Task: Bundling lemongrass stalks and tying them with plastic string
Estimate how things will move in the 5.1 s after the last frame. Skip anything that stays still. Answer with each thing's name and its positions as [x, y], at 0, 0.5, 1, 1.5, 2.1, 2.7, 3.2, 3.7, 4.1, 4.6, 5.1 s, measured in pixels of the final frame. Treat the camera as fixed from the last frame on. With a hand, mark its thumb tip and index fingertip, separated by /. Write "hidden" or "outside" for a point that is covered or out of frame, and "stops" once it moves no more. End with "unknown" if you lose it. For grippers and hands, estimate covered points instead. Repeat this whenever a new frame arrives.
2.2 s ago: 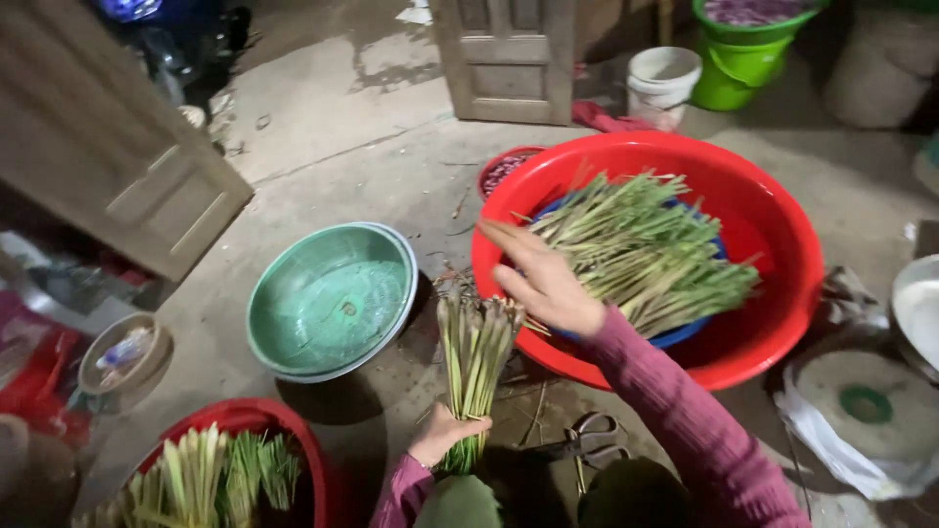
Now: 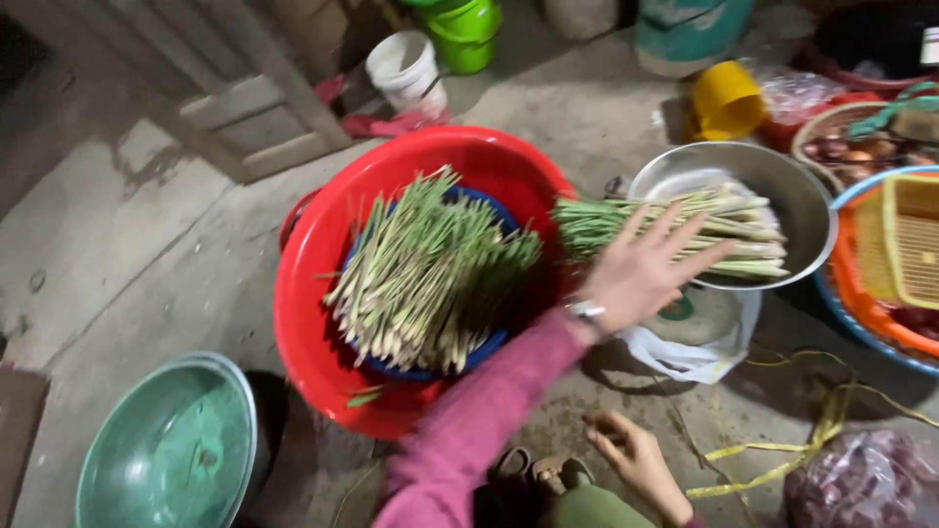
lemongrass bunch: [678, 235] [647, 247] stops
lemongrass bunch: hidden hidden hidden [461, 294] [464, 301] [457, 303] [429, 369] [379, 489] [364, 494] [350, 494] outside
left hand: [659, 295]/[711, 238] [403, 329]/[394, 310] [432, 361]/[433, 344] [423, 318]/[419, 290] [437, 343]/[431, 338] [422, 327]/[430, 301] [397, 398]/[410, 348] [405, 492]/[412, 492] [391, 511]/[354, 474] [382, 493]/[378, 491] outside
right hand: [592, 437]/[586, 421] [443, 350]/[460, 361] [427, 315]/[456, 328] [431, 323]/[443, 333] [430, 318]/[444, 335] [446, 320]/[444, 330] [443, 437]/[432, 408] [389, 523]/[375, 450] [394, 499]/[366, 471] [354, 502]/[357, 474] [377, 429]/[334, 483]

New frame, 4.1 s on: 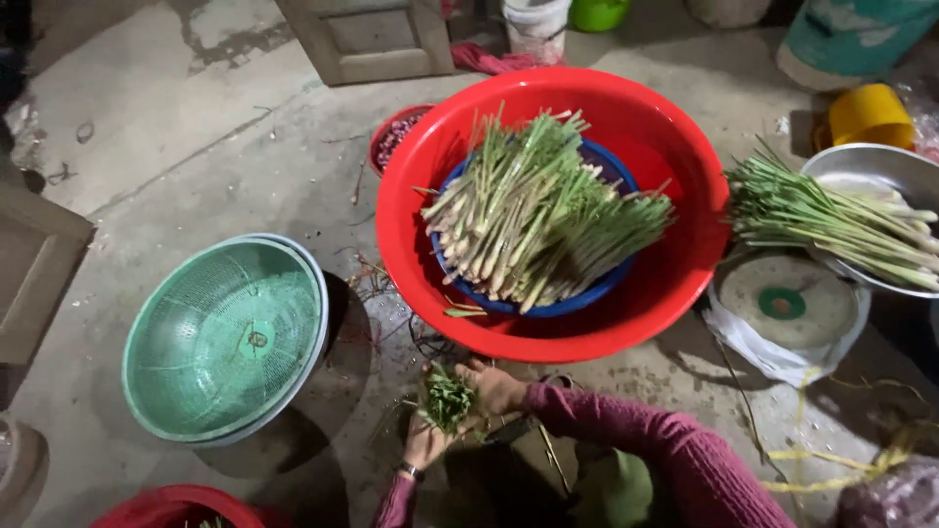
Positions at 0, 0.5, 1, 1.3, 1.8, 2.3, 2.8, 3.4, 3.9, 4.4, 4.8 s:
lemongrass bunch: [445, 399] [426, 397] [477, 422] [522, 392] [582, 310] [696, 319] [872, 208] [823, 208] [866, 201] hidden hidden
left hand: [468, 421]/[436, 378] [447, 405]/[439, 404] [516, 433]/[526, 425] [516, 430]/[543, 431] [520, 381]/[516, 312] [586, 363]/[618, 302] [822, 198]/[884, 164] [776, 235]/[811, 161] [834, 252]/[899, 162] [860, 249]/[909, 224] [875, 229]/[883, 227]
right hand: [467, 412]/[444, 379] [440, 403]/[442, 378] [521, 329]/[459, 373] [523, 333]/[492, 321] [584, 321]/[561, 288] [725, 321]/[712, 278] [720, 381]/[695, 350] [722, 378]/[694, 357] [733, 371]/[701, 351] [718, 373]/[692, 358] [712, 374]/[689, 360]

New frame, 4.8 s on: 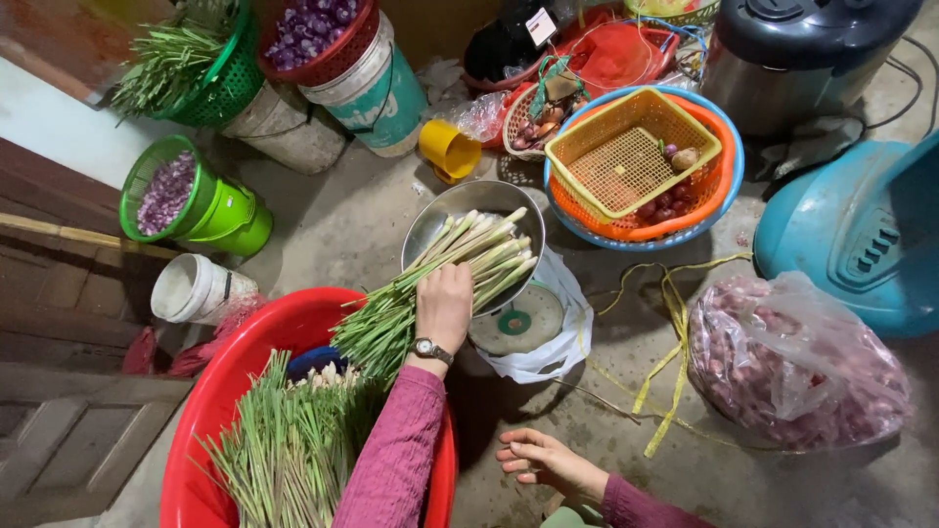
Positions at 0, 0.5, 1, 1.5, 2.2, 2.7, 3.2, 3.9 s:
lemongrass bunch: [437, 286] [437, 286] [437, 286] [450, 280] [461, 293] [459, 312] outside outside
single lemongrass stalk: [462, 257] [459, 245] [270, 452] hidden hidden hidden hidden hidden
left hand: [462, 279]/[462, 277] [433, 279]/[440, 256] [255, 485]/[248, 476] [465, 285]/[425, 222] [466, 328]/[434, 270] [478, 383]/[424, 331] outside outside
right hand: [515, 443]/[503, 440] [516, 446]/[505, 443] [516, 436]/[505, 435] [496, 308]/[498, 331] [474, 280]/[440, 293] [463, 344]/[443, 338] outside outside

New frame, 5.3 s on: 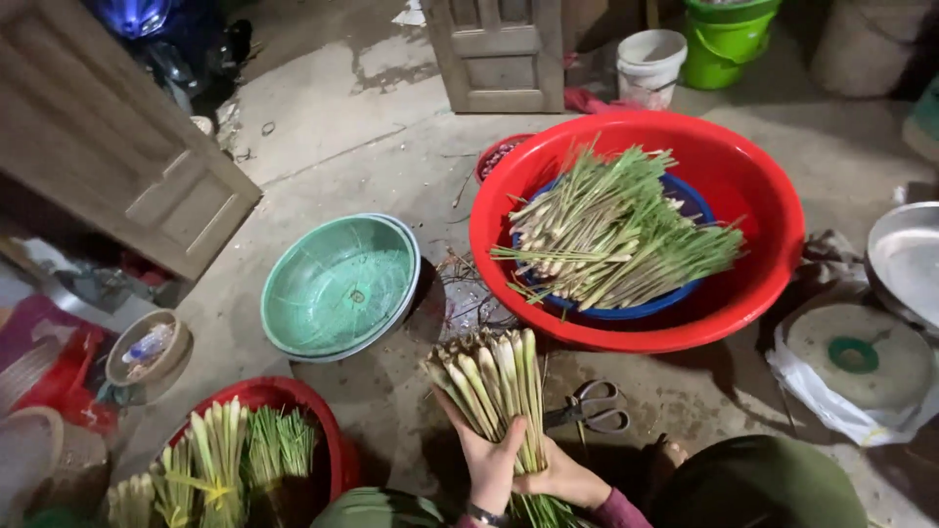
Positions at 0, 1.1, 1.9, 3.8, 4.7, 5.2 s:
lemongrass bunch: [506, 425] [524, 442] [637, 412] hidden [733, 292] [602, 240]
yellow plastic string: outside outside outside outside [465, 220] [515, 370]
left hand: [522, 421]/[435, 387] [556, 371]/[549, 347] [655, 475]/[589, 380] [870, 322]/[885, 324] [370, 218]/[379, 216] [436, 460]/[434, 453]
right hand: [514, 486]/[499, 434] [526, 485]/[512, 445] [616, 447]/[615, 413] unknown

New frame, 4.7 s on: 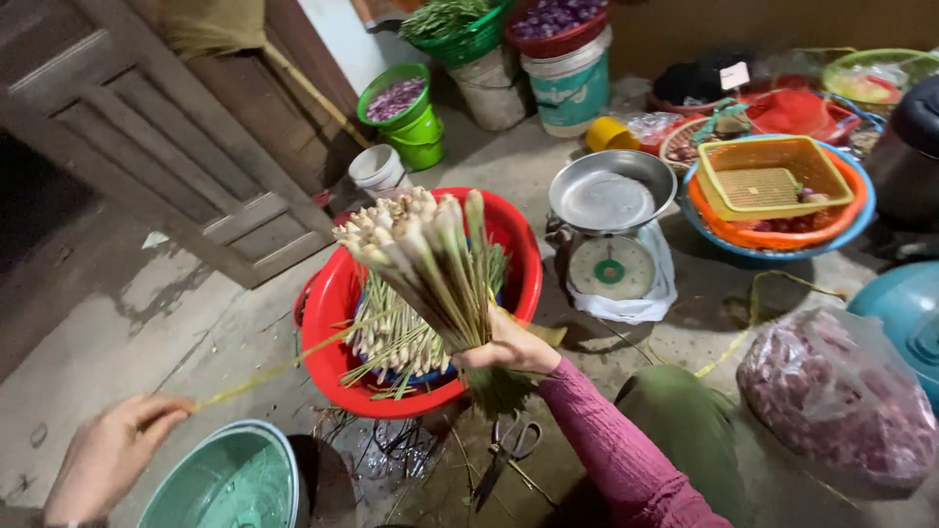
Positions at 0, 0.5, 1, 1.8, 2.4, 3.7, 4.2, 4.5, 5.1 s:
lemongrass bunch: [448, 301] [377, 319] [397, 527] [478, 472] [456, 471] [460, 480] [428, 458] [436, 450] [442, 449]
yellow plastic string: [271, 371] [390, 459] [390, 441] [512, 479] [503, 487] [491, 486] [468, 489] [481, 465] [480, 490]
left hand: [174, 424]/[184, 417] outside [293, 328]/[299, 335] [465, 505]/[473, 510] [453, 520]/[458, 524] outside [475, 492]/[465, 482] [471, 489]/[460, 487] [486, 490]/[475, 499]
right hand: [460, 366]/[441, 306] [411, 360]/[377, 292] [438, 498]/[367, 483] [515, 519]/[495, 449] [503, 463]/[516, 467] [504, 452]/[500, 455] [472, 484]/[467, 482] [473, 470]/[469, 471] [487, 475]/[470, 444]

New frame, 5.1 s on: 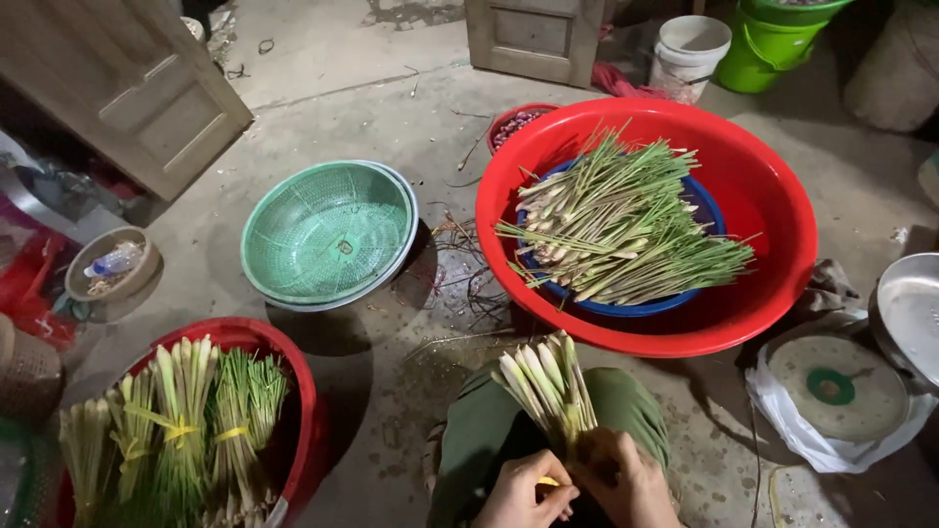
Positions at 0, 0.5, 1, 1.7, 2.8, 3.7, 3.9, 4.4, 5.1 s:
lemongrass bunch: [560, 414] [558, 422] [563, 432] [564, 433] [570, 455] [589, 459] [578, 456] [569, 449] [565, 445]
yellow plastic string: [558, 472] [556, 485] [587, 469] [593, 466] [545, 500] [619, 510] [597, 492] [569, 482] [566, 468]
left hand: [572, 492]/[559, 491] [570, 502]/[563, 492] [545, 492]/[554, 475] [561, 484]/[563, 503] [561, 477]/[577, 461] [591, 499]/[594, 491] [598, 501]/[586, 492] [590, 489]/[582, 483] [580, 495]/[579, 495]
right hand: [577, 473]/[589, 438] [588, 492]/[587, 480] [596, 488]/[598, 475] [636, 439]/[630, 458] [597, 449]/[608, 472] [618, 490]/[616, 501] [615, 505]/[600, 485] [596, 503]/[599, 488] [591, 505]/[593, 484]

